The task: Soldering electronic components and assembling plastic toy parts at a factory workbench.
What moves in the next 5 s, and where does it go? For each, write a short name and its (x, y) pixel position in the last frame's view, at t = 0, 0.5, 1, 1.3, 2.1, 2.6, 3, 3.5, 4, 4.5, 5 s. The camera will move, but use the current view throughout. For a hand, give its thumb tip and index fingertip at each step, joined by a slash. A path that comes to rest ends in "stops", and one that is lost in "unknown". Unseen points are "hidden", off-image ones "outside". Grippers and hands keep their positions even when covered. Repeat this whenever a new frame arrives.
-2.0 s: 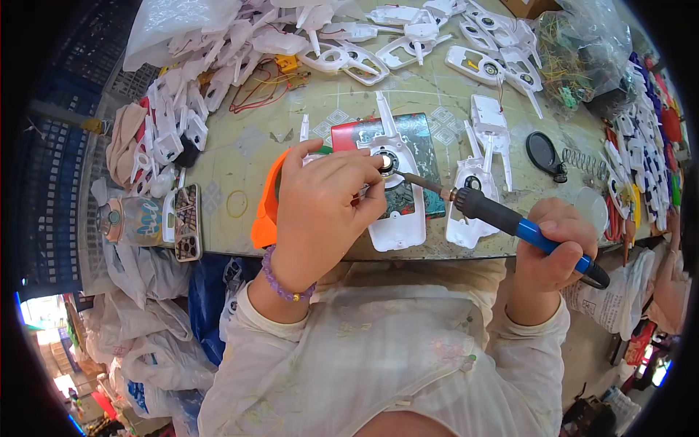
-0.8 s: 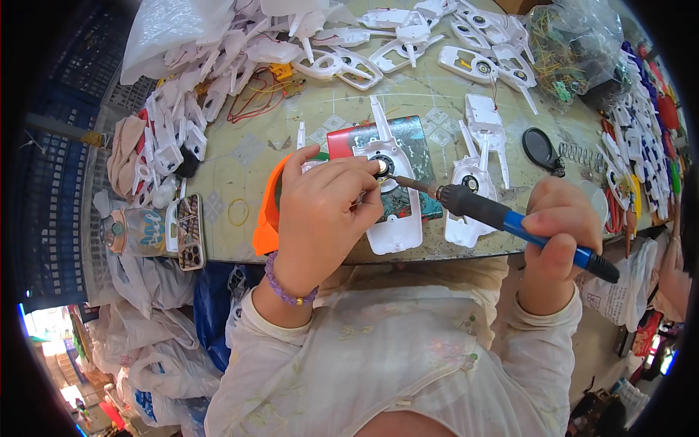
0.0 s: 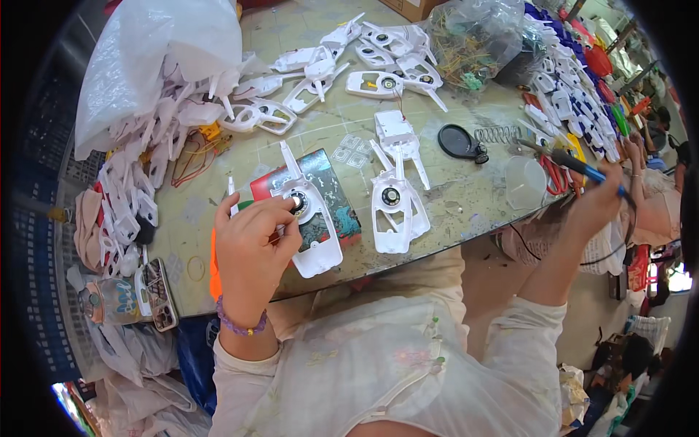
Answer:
blue and black soldering iron: (572, 165) (544, 134) (519, 137) stops
white toy front shell with speaker: (308, 219) (308, 219) (308, 219) (303, 224) (245, 259) (263, 340) (222, 383) (214, 360) hidden hidden hidden
white toy back shell: (234, 202) (234, 202) (234, 202) (234, 202) (227, 251) (218, 318) (212, 377) (210, 353) hidden hidden hidden
small green circuit board with wires: hidden hidden (250, 241) (267, 245) (269, 253) hidden hidden hidden hidden hidden hidden
white toy front shell with speaker: (271, 116) (271, 116) (271, 116) (271, 116) (271, 116) (271, 116) (271, 116) (271, 116) (271, 116) (288, 103) (266, 102)
white toy front shell with speaker: (395, 209) (395, 209) (395, 209) (395, 209) (395, 209) (395, 209) (395, 209) (395, 209) (385, 167) (377, 155) (378, 155)
left hand: (290, 222)/(287, 223) (293, 218)/(291, 217) (263, 246)/(249, 229) (272, 302)/(291, 293) (251, 277)/(280, 257) (285, 333)/(273, 317) (235, 402)/(233, 396) (217, 369)/(205, 371) (221, 154)/(225, 146) (273, 120)/(272, 119) (224, 109)/(233, 103)
right hand: (617, 170)/(600, 168) (581, 117)/(566, 126) (354, 272)/(350, 228) (322, 288)/(329, 254) (293, 306)/(257, 293) (339, 326)/(328, 325) (336, 328)/(320, 322) (360, 298)/(353, 292) (389, 216)/(387, 192) (389, 196)/(389, 182) (384, 178)/(383, 166)

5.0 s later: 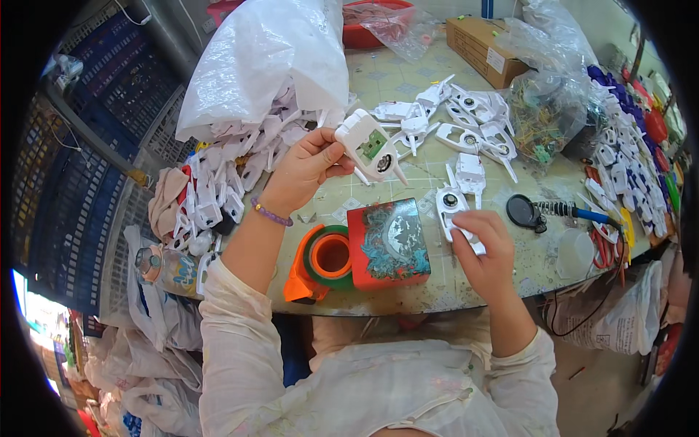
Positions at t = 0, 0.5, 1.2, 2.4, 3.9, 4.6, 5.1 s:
white toy front shell with speaker: (370, 149) (396, 204) (362, 251) (447, 225) (421, 192) (416, 200) (416, 200)
small green circuit board with wires: (372, 143) (408, 222) (376, 277) hidden hidden (496, 204) (391, 243)
white toy back shell: (297, 135) (297, 135) (297, 135) (298, 140) (336, 262) (334, 264) (318, 240)
left hand: (336, 145)/(343, 142) (366, 262)/(363, 233) (331, 247)/(359, 230) (325, 169)/(324, 158) (330, 308)/(306, 252) (336, 259)/(335, 229) (378, 265)/(370, 234)
right hand: (456, 232)/(457, 221) (406, 240)/(408, 200) (398, 275)/(400, 266) (470, 218)/(477, 191) (447, 174)/(446, 164) (491, 209)/(492, 190) (415, 234)/(414, 212)

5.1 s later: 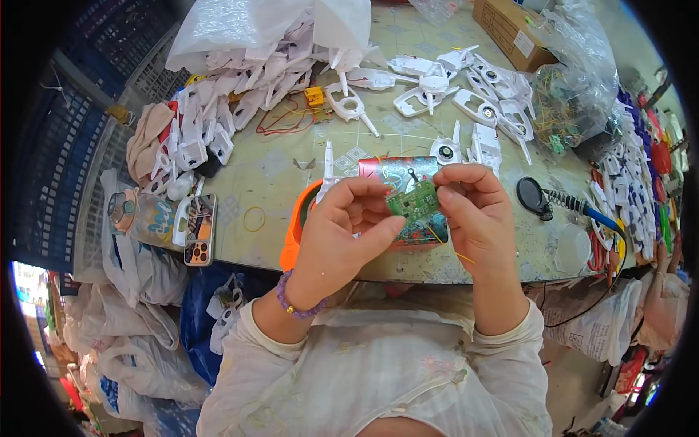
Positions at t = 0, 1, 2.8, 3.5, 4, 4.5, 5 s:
blue and black soldering iron: (582, 206) (582, 206) (582, 206) (604, 221) (509, 274) (470, 271) (469, 274)
white toy back shell: (329, 188) (341, 219) (347, 185) stops
left hand: (397, 226)/(390, 188) (358, 172)/(357, 158) (381, 225)/(385, 217) stops
right hand: (443, 196)/(445, 172) (419, 208)/(423, 189) (457, 221)/(467, 198) (632, 229)/(637, 231) (537, 332)/(557, 305) (493, 323)/(511, 296) (484, 328)/(505, 298)

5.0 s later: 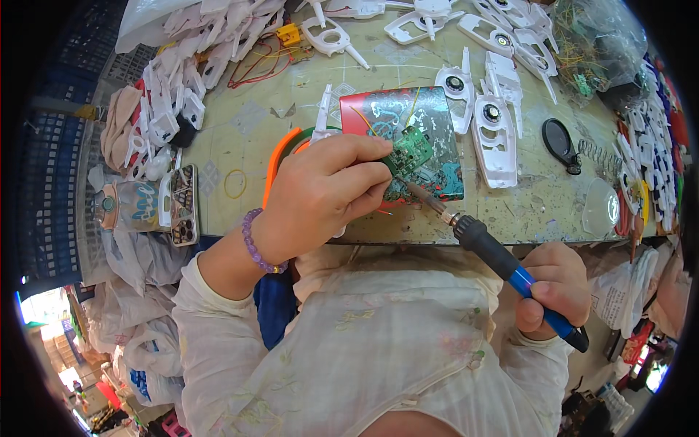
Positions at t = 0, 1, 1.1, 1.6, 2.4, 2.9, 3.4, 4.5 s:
blue and black soldering iron: (494, 253) (488, 256) (486, 258) (486, 267) (495, 255) (494, 254) (489, 253) (569, 163)
right hand: (507, 322)/(537, 285) (498, 331)/(531, 294) (502, 335)/(528, 297) (492, 340)/(524, 306) (518, 326)/(538, 290) (518, 327)/(536, 288) (512, 324)/(533, 287) (597, 215)/(590, 190)

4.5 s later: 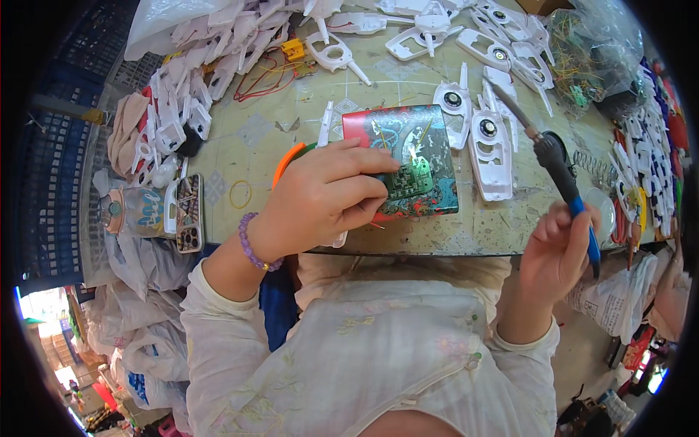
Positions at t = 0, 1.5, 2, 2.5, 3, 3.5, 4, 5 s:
blue and black soldering iron: (559, 175) (538, 230) (490, 270) (487, 260) (488, 270) (491, 273) (487, 273) (579, 234)
left hand: (371, 194)/(375, 191) (369, 207)/(376, 195) stops
right hand: (589, 223)/(583, 199) (567, 265)/(552, 212) (540, 316)/(528, 276) (532, 303)/(524, 269) (519, 320)/(516, 282) (521, 323)/(520, 284) (510, 317)/(512, 284) (593, 277)/(587, 252)

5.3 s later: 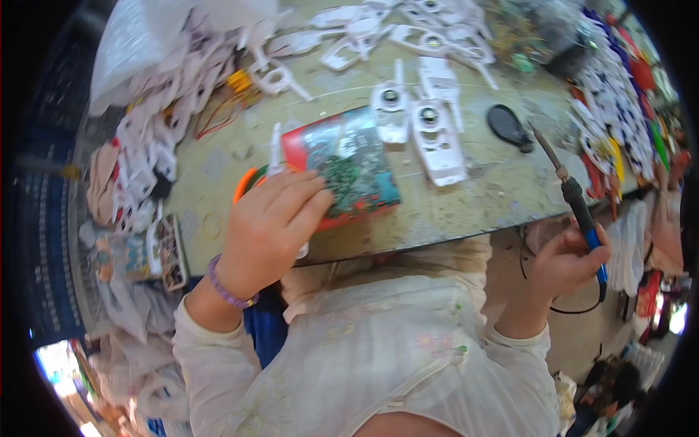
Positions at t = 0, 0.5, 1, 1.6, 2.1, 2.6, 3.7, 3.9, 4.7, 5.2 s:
blue and black soldering iron: (578, 205) (588, 206) (633, 212) (570, 136) (570, 136) (570, 136) (570, 136) (570, 136) (580, 135) (644, 190)
small green circuit board with wires: (337, 177) (341, 181) (341, 186) (326, 181) (291, 225) hidden (279, 222) (294, 213) hidden hidden
white toy front shell with speaker: (435, 134) (435, 134) (435, 134) (435, 134) (435, 134) (435, 134) (367, 176) (350, 189) stops
left hand: (311, 214)/(322, 193) (312, 216)/(325, 196) (317, 214)/(325, 193) (330, 203)/(318, 152) (291, 246)/(285, 193) (293, 224)/(284, 196) (302, 199)/(298, 188) (310, 194)/(308, 185) (321, 193)/(321, 187) (324, 194)/(323, 191)
right hand: (607, 251)/(592, 222) (615, 252)/(600, 225) (653, 233)/(642, 217) (556, 162)/(561, 156) (342, 246)/(323, 150) (304, 224)/(282, 216) (370, 226)/(376, 224) (397, 241)/(419, 216) (606, 133)/(600, 133) (662, 225)/(656, 213)

